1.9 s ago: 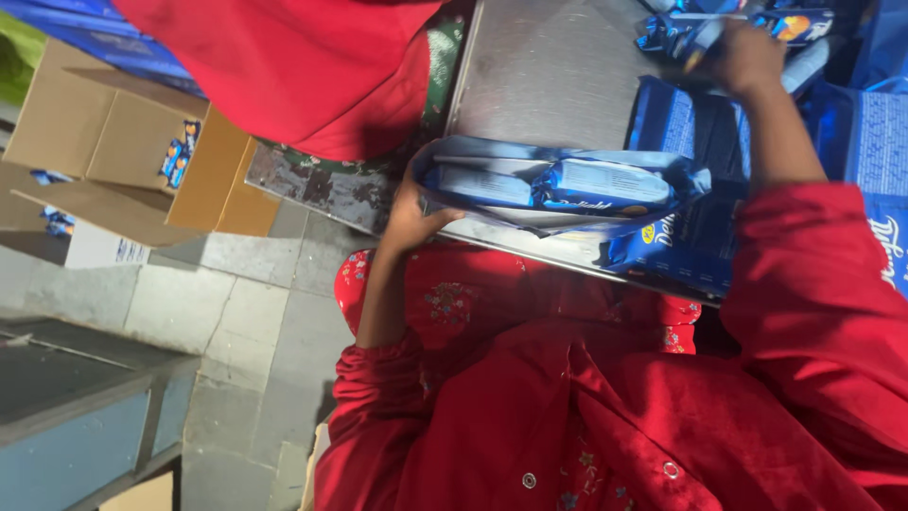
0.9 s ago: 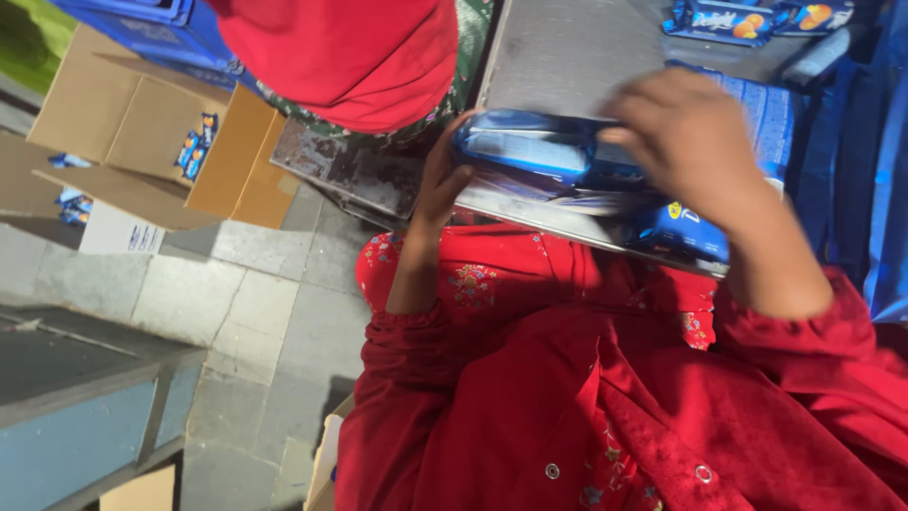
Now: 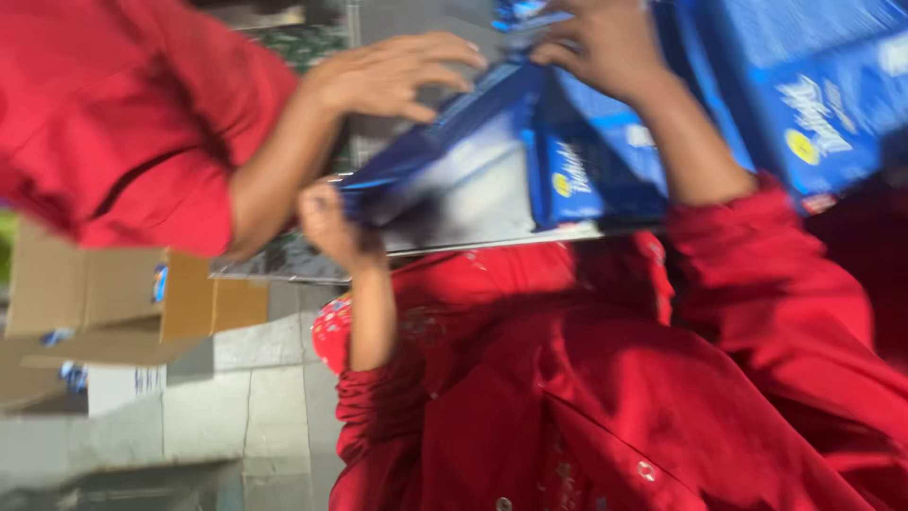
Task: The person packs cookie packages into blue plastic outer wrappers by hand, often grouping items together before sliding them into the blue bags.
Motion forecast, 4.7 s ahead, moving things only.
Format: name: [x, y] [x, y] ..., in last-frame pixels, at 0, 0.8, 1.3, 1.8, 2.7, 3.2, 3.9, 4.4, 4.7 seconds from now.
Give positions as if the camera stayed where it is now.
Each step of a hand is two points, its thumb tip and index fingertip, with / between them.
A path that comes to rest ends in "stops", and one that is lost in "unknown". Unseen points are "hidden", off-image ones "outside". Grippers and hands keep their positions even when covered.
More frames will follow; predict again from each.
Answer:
blue Delight cookie bag: [447, 142] outside stops
stack of blue Delight bags: [816, 92] [794, 82] [703, 101] outside hidden hidden hidden hidden hidden
blue Delight cookie bag: [596, 156] [596, 156] [596, 156] [596, 156] [587, 125] [507, 139] [490, 46] outside outside
blue Delight cookie bag: hidden hidden hidden [725, 106] [751, 100] [654, 104] [613, 110] [592, 134] [579, 143]
left hand: [329, 187]/[335, 189] [513, 135]/[508, 116] [674, 100]/[640, 73] outside [558, 161]/[513, 123] [475, 156]/[476, 137] [411, 91]/[425, 87] outside outside
right hand: [538, 70]/[541, 55] [806, 149]/[865, 87] [782, 68]/[842, 1] outside [772, 37]/[804, 32] [738, 96]/[728, 118] [664, 105]/[641, 104] [649, 119]/[641, 105] [640, 130]/[630, 132]

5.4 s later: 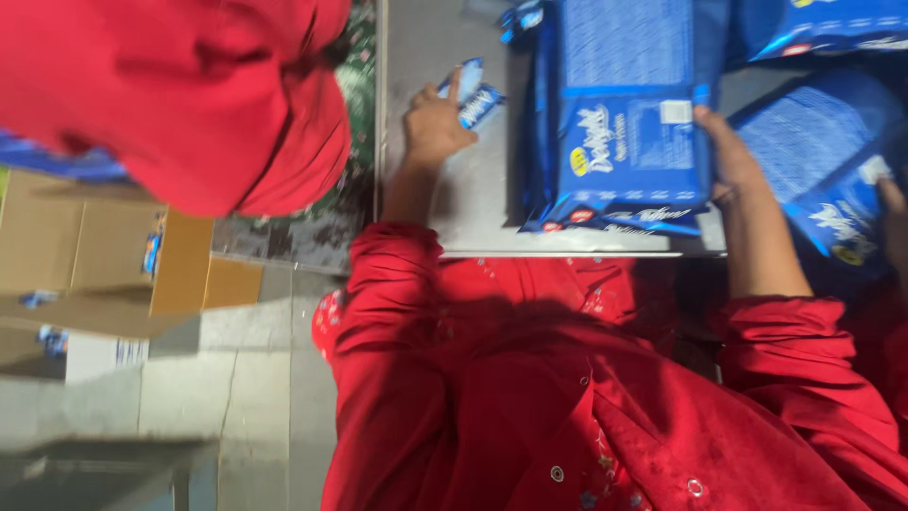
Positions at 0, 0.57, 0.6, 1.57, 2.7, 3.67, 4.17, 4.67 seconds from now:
blue Delight cookie bag: [627, 106] [602, 103] [601, 100] [610, 85] [540, 199] [576, 215] [563, 201] [586, 195]
small blue cookie packet: hidden hidden hidden hidden hidden [574, 71] [608, 92] [629, 184]
left hand: [477, 141]/[453, 63] [564, 66]/[532, 12] [552, 83]/[524, 39] [503, 76]/[505, 84] [433, 226]/[424, 189] [487, 253]/[469, 205] [491, 240]/[471, 196] [496, 242]/[476, 198]
right hand: [699, 112]/[671, 118] [675, 109]/[683, 93] [671, 108]/[691, 85] [692, 9]/outside [678, 133]/[675, 127] [593, 78]/[569, 48] [609, 143]/[599, 83] [622, 153]/[591, 107]

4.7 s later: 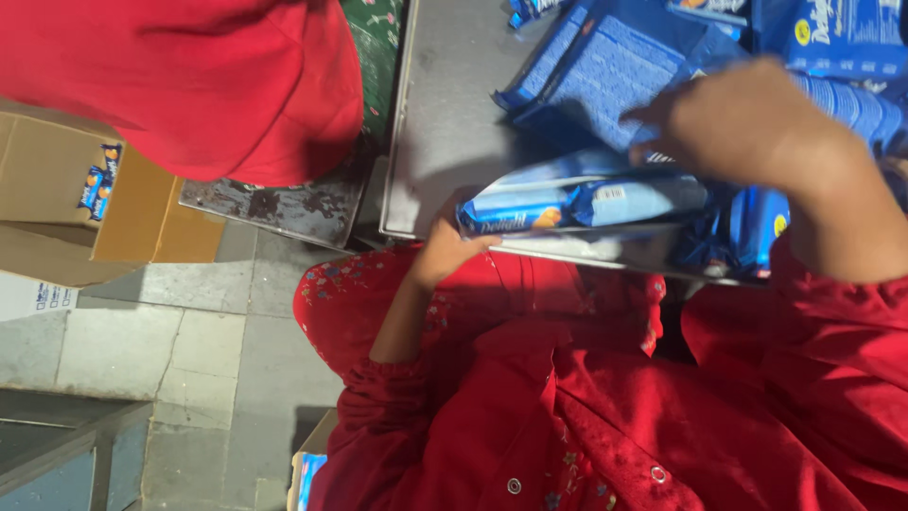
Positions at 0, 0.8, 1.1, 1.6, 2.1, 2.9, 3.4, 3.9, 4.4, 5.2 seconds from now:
blue Delight cookie bag: [589, 206] [588, 214] [589, 202] [594, 168] [595, 168] [575, 148] [503, 153] [453, 107] hidden hidden
small blue cookie packet: hidden [562, 63] [544, 163] [487, 166] [489, 150] [493, 126] [445, 140] hidden hidden hidden
blue Delight cookie bag: [624, 78] [624, 78] [624, 78] [624, 78] [624, 78] [624, 78] [624, 78] [624, 78] [598, 78] [568, 162]
left hand: [499, 240]/[484, 192] [492, 248]/[479, 198] [500, 227]/[477, 171] [492, 219]/[470, 164] [461, 174]/[464, 155] [402, 111]/[412, 119] [347, 142]/[357, 146] [313, 146]/[324, 150] [448, 97]/[440, 89] [484, 78]/[482, 90]
right hand: [643, 168]/[618, 117] [571, 57]/[566, 23] [552, 205]/[512, 133] [509, 188]/[453, 151] [504, 181]/[474, 168] [713, 172]/[740, 155] [615, 124]/[638, 110] [539, 9]/outside [618, 64]/[642, 32] [587, 148]/[598, 101]

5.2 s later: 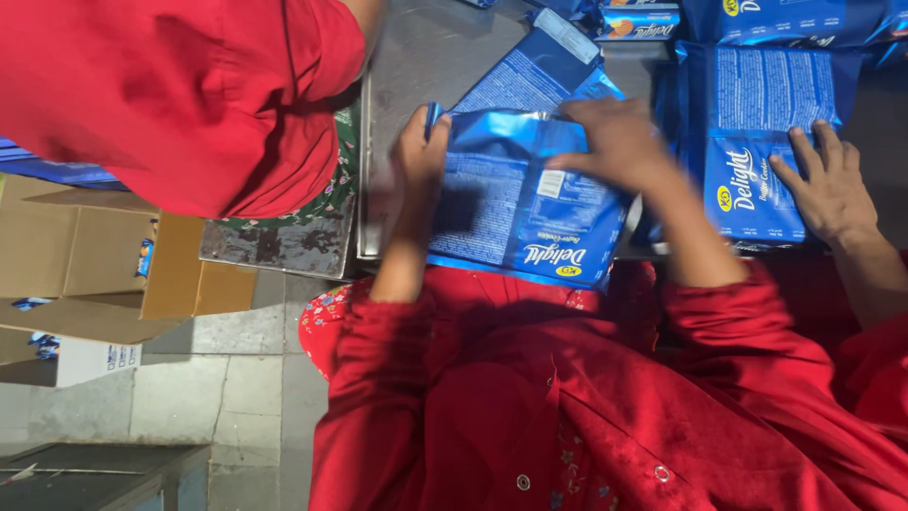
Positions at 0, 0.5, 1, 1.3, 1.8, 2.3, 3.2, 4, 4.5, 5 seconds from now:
blue Delight cookie bag: [522, 199] [458, 195] [462, 217] [525, 187] [488, 195] [484, 221] [376, 204] hidden hidden hidden
blue Delight cookie bag: [532, 78] [532, 78] [532, 78] [532, 78] [532, 78] [532, 78] [502, 107] [477, 145] [443, 235] [476, 242]
left hand: [444, 118]/[445, 129] [321, 200]/[333, 193] [320, 188]/[347, 186] [395, 128]/[415, 132] [307, 202]/[331, 189] [330, 227]/[347, 227] [255, 287]/[284, 278] [464, 193]/[426, 167] [376, 232]/[337, 188] [368, 209]/[377, 198]
right hand: [554, 170]/[558, 124] [573, 200]/[581, 174] [581, 235]/[589, 218] [643, 174]/[662, 164] [647, 180]/[665, 169] [619, 202]/[644, 190] [497, 65]/[526, 26] [508, 114]/[529, 97] [456, 224]/[425, 168] [591, 218]/[599, 191]

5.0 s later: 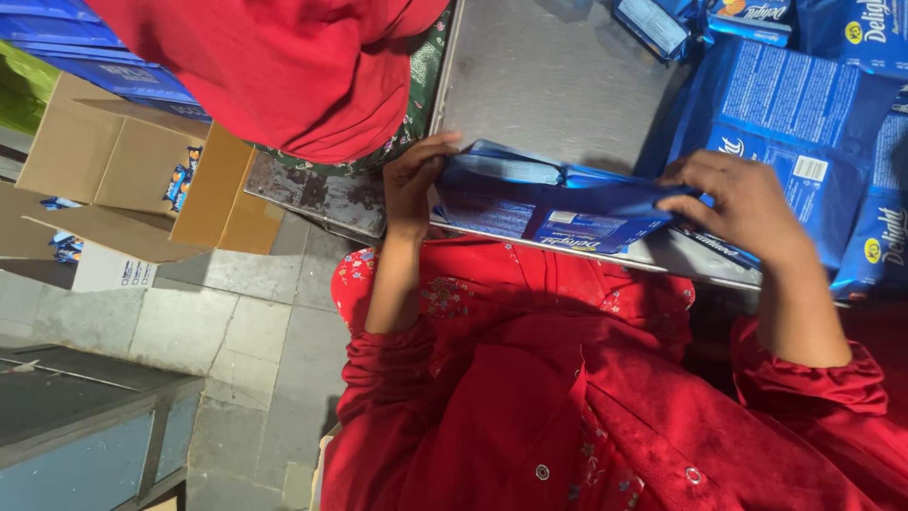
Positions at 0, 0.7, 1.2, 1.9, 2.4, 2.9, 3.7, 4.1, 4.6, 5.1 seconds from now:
blue Delight cookie bag: [553, 203] [540, 110] [502, 204] [455, 195] [466, 168] [462, 18] hidden hidden hidden hidden
blue Delight cookie bag: [787, 142] [787, 142] [789, 121] [694, 106] [715, 128] [747, 145] [796, 124] [672, 136] [428, 120] [447, 114]
blue Delight cookie bag: hidden hidden [640, 174] [656, 201] [715, 85] [715, 85] [715, 85] [715, 85] [603, 95] [589, 139]
left hand: [440, 157]/[451, 147] [402, 106]/[415, 109] [330, 186]/[338, 190] [300, 208]/[318, 210] [308, 172]/[322, 178] [357, 112]/[382, 114] [535, 119]/[545, 127] [473, 120]/[486, 129] [273, 190]/[293, 194] [323, 175]/[343, 178]
right hand: [661, 207]/[674, 182] [713, 86]/[730, 74] [766, 141]/[825, 92] [671, 110]/[657, 77] [674, 132]/[686, 79] [651, 195]/[644, 160] [784, 170]/[802, 173] [703, 170]/[711, 170] [604, 75]/[613, 20] [599, 128]/[611, 110]

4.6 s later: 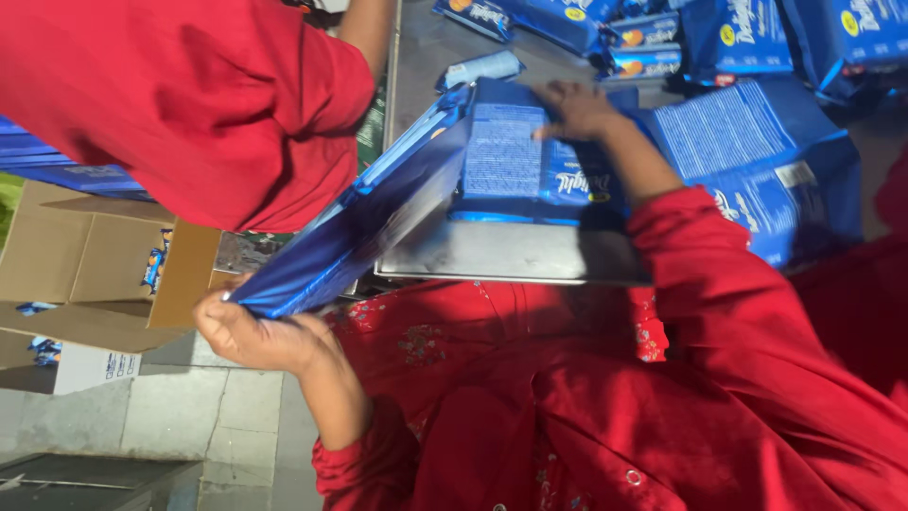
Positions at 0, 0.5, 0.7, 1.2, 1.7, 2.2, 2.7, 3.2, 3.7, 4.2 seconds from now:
blue Delight cookie bag: [362, 213] [380, 208] [384, 202] [383, 217] [381, 215] [385, 181] [408, 123] hidden hidden hidden
blue Delight cookie bag: [532, 156] [529, 193] [528, 193] [528, 212] [532, 164] [546, 227] [546, 257] [518, 253] [523, 210] [495, 211]
left hand: [213, 309]/[238, 303] [268, 278]/[291, 273] [282, 274]/[307, 270] [275, 277]/[305, 279] [270, 272]/[304, 274] [290, 231]/[317, 231] [346, 195]/[367, 195] [429, 264]/[431, 208] [393, 199]/[395, 195] [374, 219]/[365, 222]
right hand: [535, 132]/[534, 83] [541, 177]/[551, 158] [541, 170]/[560, 149] [551, 187]/[554, 171] [580, 177]/[580, 69] [559, 232]/[517, 165] [542, 258]/[530, 171] [546, 268]/[524, 187] [636, 173]/[658, 160] [647, 154]/[669, 137]

